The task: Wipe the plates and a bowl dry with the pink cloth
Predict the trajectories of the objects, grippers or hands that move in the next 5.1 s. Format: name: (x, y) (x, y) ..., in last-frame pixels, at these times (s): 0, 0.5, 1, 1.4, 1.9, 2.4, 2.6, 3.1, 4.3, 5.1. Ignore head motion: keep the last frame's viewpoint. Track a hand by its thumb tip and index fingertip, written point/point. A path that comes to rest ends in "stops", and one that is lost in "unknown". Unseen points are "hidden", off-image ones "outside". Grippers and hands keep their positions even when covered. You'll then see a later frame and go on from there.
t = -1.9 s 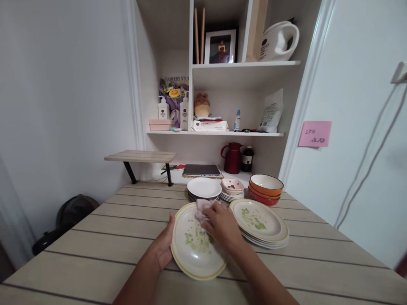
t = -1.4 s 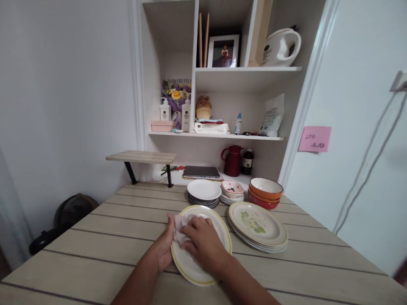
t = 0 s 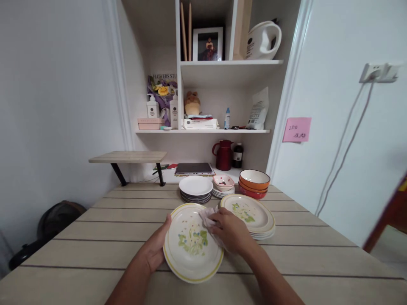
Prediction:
yellow-rimmed floral plate: (194, 242) (194, 244) (191, 240) (193, 243) (192, 246) (193, 245) (192, 245) (193, 239) (193, 248) (197, 227)
pink cloth: (209, 218) (176, 231) (208, 229) (179, 245) (209, 234) (179, 224) (196, 210) (166, 264) (207, 223) (220, 217)
left hand: (174, 216)/(191, 221) (172, 215)/(190, 219) (172, 215)/(188, 219) (175, 216)/(190, 220) (173, 215)/(191, 222) (175, 215)/(190, 221) (175, 215)/(191, 220) (172, 215)/(190, 230) (174, 217)/(192, 221) (165, 212)/(160, 201)
right hand: (213, 230)/(209, 225) (176, 252)/(170, 236) (210, 233)/(207, 227) (179, 264)/(177, 248) (212, 239)/(208, 234) (178, 239)/(179, 228) (195, 219)/(195, 209) (160, 297)/(158, 248) (201, 222)/(207, 195) (213, 216)/(213, 204)

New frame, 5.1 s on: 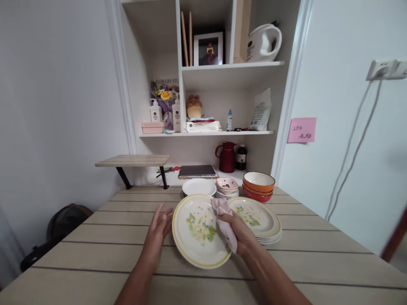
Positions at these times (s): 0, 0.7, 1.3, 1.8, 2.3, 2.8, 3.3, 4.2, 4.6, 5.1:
yellow-rimmed floral plate: (202, 230) (208, 230) (210, 229) (197, 219) (211, 241) (211, 247) (193, 219) (198, 217) (201, 221) (195, 228)
pink cloth: (225, 220) (233, 216) (238, 208) (227, 208) (218, 208) (203, 208) (186, 222) (220, 231) (225, 243) (226, 247)
left hand: (170, 215)/(164, 204) (193, 239)/(203, 227) (193, 244)/(205, 229) (196, 232)/(196, 232) (199, 237)/(202, 234) (199, 236)/(203, 234) (185, 223)/(187, 214) (182, 237)/(194, 222) (185, 231)/(184, 211) (163, 225)/(182, 212)
right hand: (218, 219)/(217, 207) (227, 200)/(222, 199) (236, 193)/(225, 192) unknown

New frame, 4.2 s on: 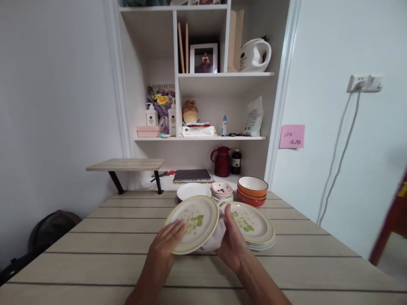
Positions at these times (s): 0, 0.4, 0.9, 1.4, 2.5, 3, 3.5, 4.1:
yellow-rimmed floral plate: (191, 224) (194, 228) (188, 235) (179, 241) (191, 252) (195, 256) (193, 256) (197, 261)
pink cloth: (214, 237) (218, 250) (220, 255) hidden (202, 230) (195, 238) (193, 236) (185, 230)
left hand: (175, 245)/(188, 229) (178, 238)/(178, 217) (156, 232)/(176, 218) (168, 243)/(173, 237) (182, 245)/(189, 239) (186, 247)/(194, 241) (185, 246)/(192, 240) (187, 246)/(189, 238)
right hand: (220, 206)/(203, 206) (209, 227)/(202, 219) (207, 230)/(202, 209) unknown

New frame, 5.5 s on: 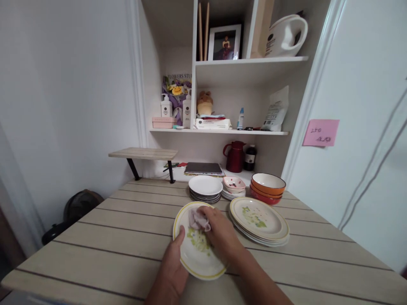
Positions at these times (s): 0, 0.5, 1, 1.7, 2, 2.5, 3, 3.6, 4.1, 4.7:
yellow-rimmed floral plate: (201, 240) (200, 237) (211, 248) (204, 241) (204, 241) (207, 244) (204, 241) (207, 244) (204, 241) (193, 232)
pink cloth: (200, 219) (193, 249) (205, 211) (193, 228) (216, 219) (190, 239) (212, 245) (211, 215) (191, 246) (202, 257)
left hand: (189, 228)/(197, 223) (181, 223)/(196, 219) (190, 224)/(202, 223) (182, 225)/(197, 220) (182, 225)/(199, 220) (179, 226)/(196, 222) (179, 225)/(197, 220) (191, 225)/(203, 224) (186, 226)/(199, 223) (185, 226)/(190, 221)
right hand: (209, 229)/(197, 213) (204, 253)/(185, 247) (212, 220)/(202, 207) (200, 233)/(188, 223) (222, 226)/(215, 215) (194, 244)/(184, 234) (216, 251)/(207, 238) (217, 225)/(207, 211) (194, 250)/(182, 237) (204, 259)/(195, 247)

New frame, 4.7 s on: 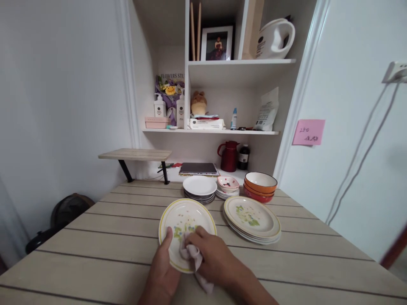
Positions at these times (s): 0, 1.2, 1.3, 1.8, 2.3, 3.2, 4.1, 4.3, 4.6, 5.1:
yellow-rimmed floral plate: (187, 234) (202, 251) (201, 250) (178, 229) (194, 238) (196, 242) (190, 236) (186, 233) (193, 239) (193, 238)
pink cloth: (195, 259) (183, 226) (189, 218) (187, 252) (204, 211) (188, 227) (205, 220) (193, 251) (196, 220) (187, 225)
left hand: (178, 228)/(184, 222) (195, 236)/(194, 226) (193, 233)/(195, 228) (170, 228)/(176, 220) (175, 225)/(189, 216) (179, 226)/(193, 221) (172, 225)/(186, 216) (168, 225)/(183, 214) (176, 225)/(189, 217) (177, 226)/(188, 216)
right hand: (197, 261)/(188, 249) (186, 234)/(175, 219) (193, 228)/(183, 212) (185, 254)/(177, 241) (210, 220)/(200, 205) (199, 240)/(181, 227) (206, 228)/(199, 218) (196, 254)/(187, 249) (198, 231)/(189, 218) (194, 237)/(182, 222)

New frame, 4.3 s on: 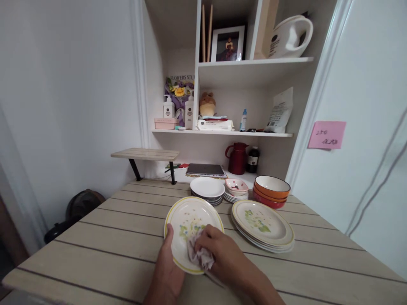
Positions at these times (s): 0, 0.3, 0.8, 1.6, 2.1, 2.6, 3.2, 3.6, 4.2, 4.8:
yellow-rimmed floral plate: (193, 234) (201, 241) (201, 240) (205, 244) (203, 240) (193, 232) (195, 233) (190, 229) (207, 244) (193, 229)
pink cloth: (200, 252) (204, 221) (195, 226) (194, 255) (196, 255) (209, 229) (210, 214) (197, 243) (197, 214) (209, 214)
left hand: (176, 224)/(190, 215) (184, 226)/(197, 218) (184, 226)/(196, 218) (177, 224)/(201, 220) (175, 224)/(200, 219) (167, 223)/(189, 211) (174, 222)/(193, 214) (171, 223)/(189, 217) (189, 226)/(204, 219) (169, 222)/(189, 210)
right hand: (204, 257)/(195, 251) (206, 233)/(197, 219) (202, 238)/(190, 223) (198, 266)/(181, 258) (201, 261)/(187, 254) (211, 234)/(204, 228) (215, 223)/(204, 208) (198, 255)/(187, 237) (203, 221)/(195, 210) (215, 221)/(205, 210)

